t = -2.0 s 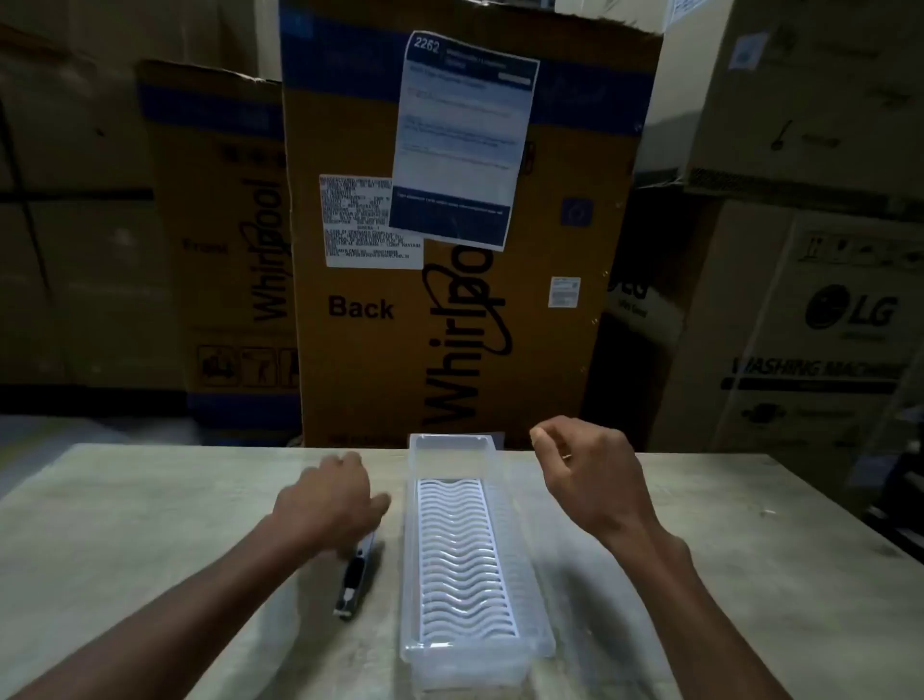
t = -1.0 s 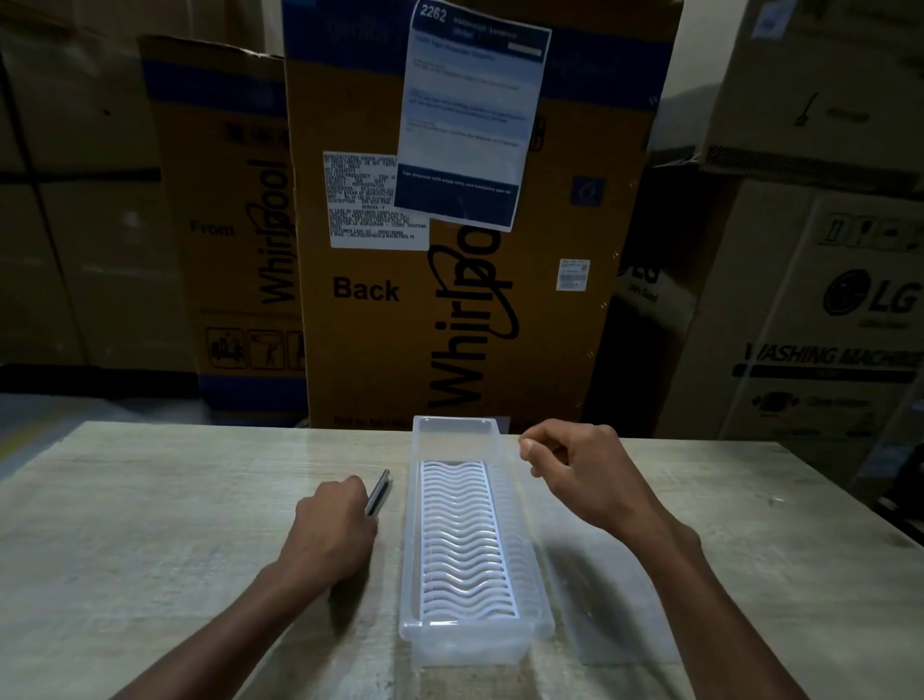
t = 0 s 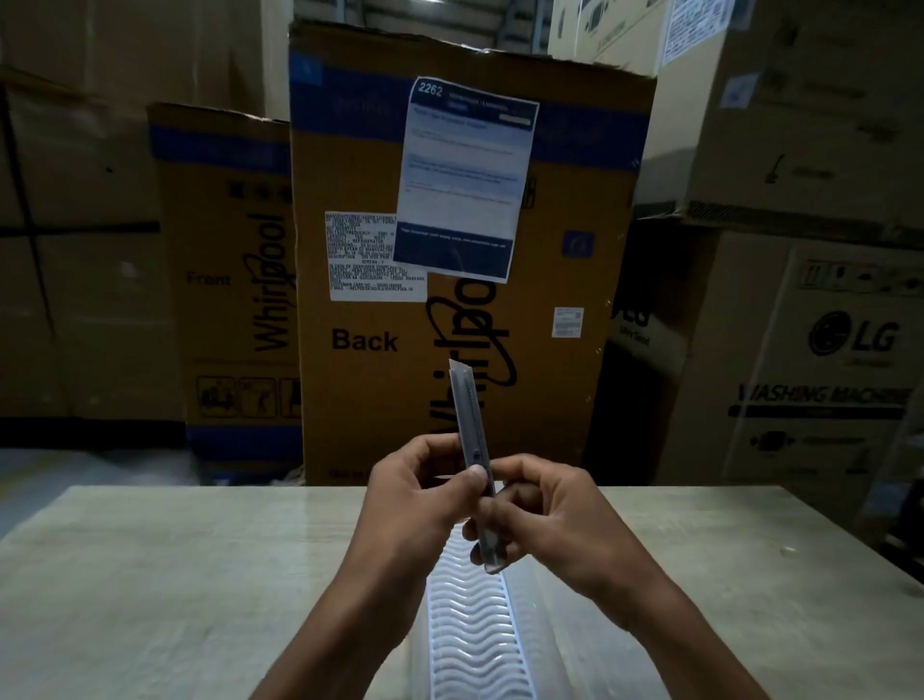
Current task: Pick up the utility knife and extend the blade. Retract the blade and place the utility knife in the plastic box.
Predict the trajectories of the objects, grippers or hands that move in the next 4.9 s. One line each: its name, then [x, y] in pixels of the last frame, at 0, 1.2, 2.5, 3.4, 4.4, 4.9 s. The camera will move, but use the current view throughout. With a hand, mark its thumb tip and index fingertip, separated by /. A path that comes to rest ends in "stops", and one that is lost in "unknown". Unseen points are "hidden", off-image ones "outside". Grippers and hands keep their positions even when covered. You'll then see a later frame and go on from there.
silver and black utility knife: [475, 462] [539, 475] [561, 468] [531, 475] [439, 450] [437, 462]
left hand: [479, 469]/[481, 444] [515, 474]/[540, 503] [535, 487]/[557, 517] [513, 463]/[540, 488] [452, 446]/[454, 430] [446, 455]/[447, 445]
right hand: [476, 506]/[470, 472] [540, 488]/[552, 386] [569, 467]/[585, 365] [526, 494]/[544, 383] [450, 526]/[447, 468] [445, 530]/[447, 496]

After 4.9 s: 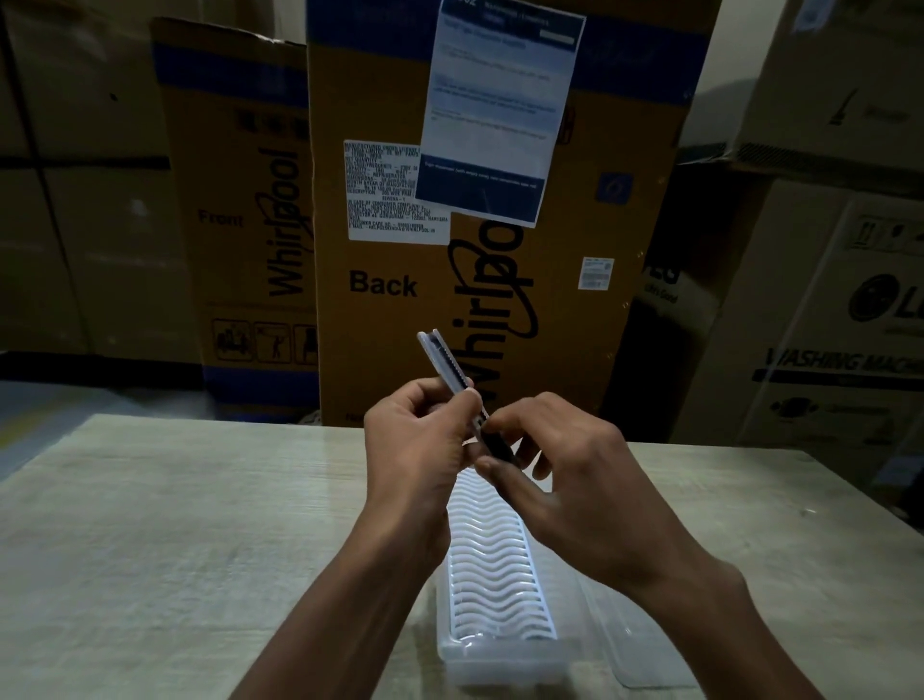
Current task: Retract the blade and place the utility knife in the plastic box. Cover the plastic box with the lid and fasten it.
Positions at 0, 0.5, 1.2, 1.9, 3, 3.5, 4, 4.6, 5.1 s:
silver and black utility knife: [469, 398] [496, 482] [477, 527] [481, 548] stops
translucent plastic lid: [630, 609] [630, 609] [630, 609] [630, 609] [521, 540] [501, 535] [495, 536] [488, 532] [479, 534]
left hand: [477, 394]/[478, 384] [463, 387]/[399, 317] [467, 416]/[435, 356] [462, 411]/[444, 366] [467, 447]/[453, 459] [456, 480]/[437, 440] [452, 478]/[443, 444] [466, 477]/[451, 461] [458, 469]/[445, 440]
right hand: [474, 469]/[476, 436] [478, 501]/[491, 481] [472, 546]/[479, 515] [561, 508]/[582, 475] [474, 479]/[503, 450] [515, 488]/[533, 458] [518, 503]/[529, 458] [509, 491]/[508, 459] [470, 517]/[470, 486]

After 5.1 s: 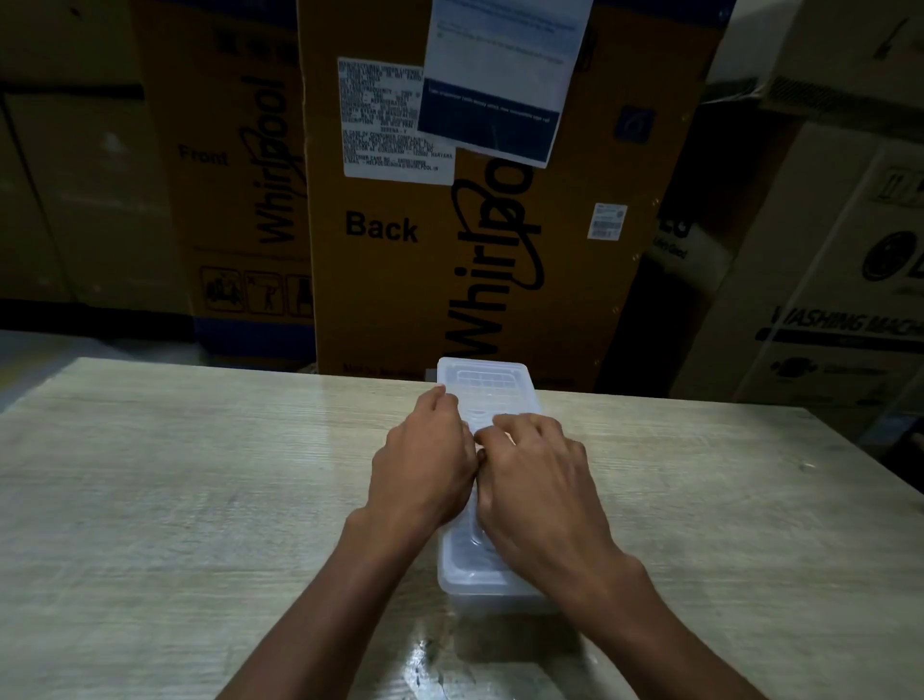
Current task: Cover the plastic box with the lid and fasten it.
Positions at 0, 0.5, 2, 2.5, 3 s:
left hand: [464, 417]/[450, 388] [467, 416]/[458, 390] [482, 400]/[461, 368] [463, 403]/[469, 396] [507, 462]/[487, 407]
right hand: [478, 463]/[476, 434] [504, 410]/[512, 390] [486, 397]/[513, 370] [485, 398]/[490, 377] [484, 398]/[493, 363]

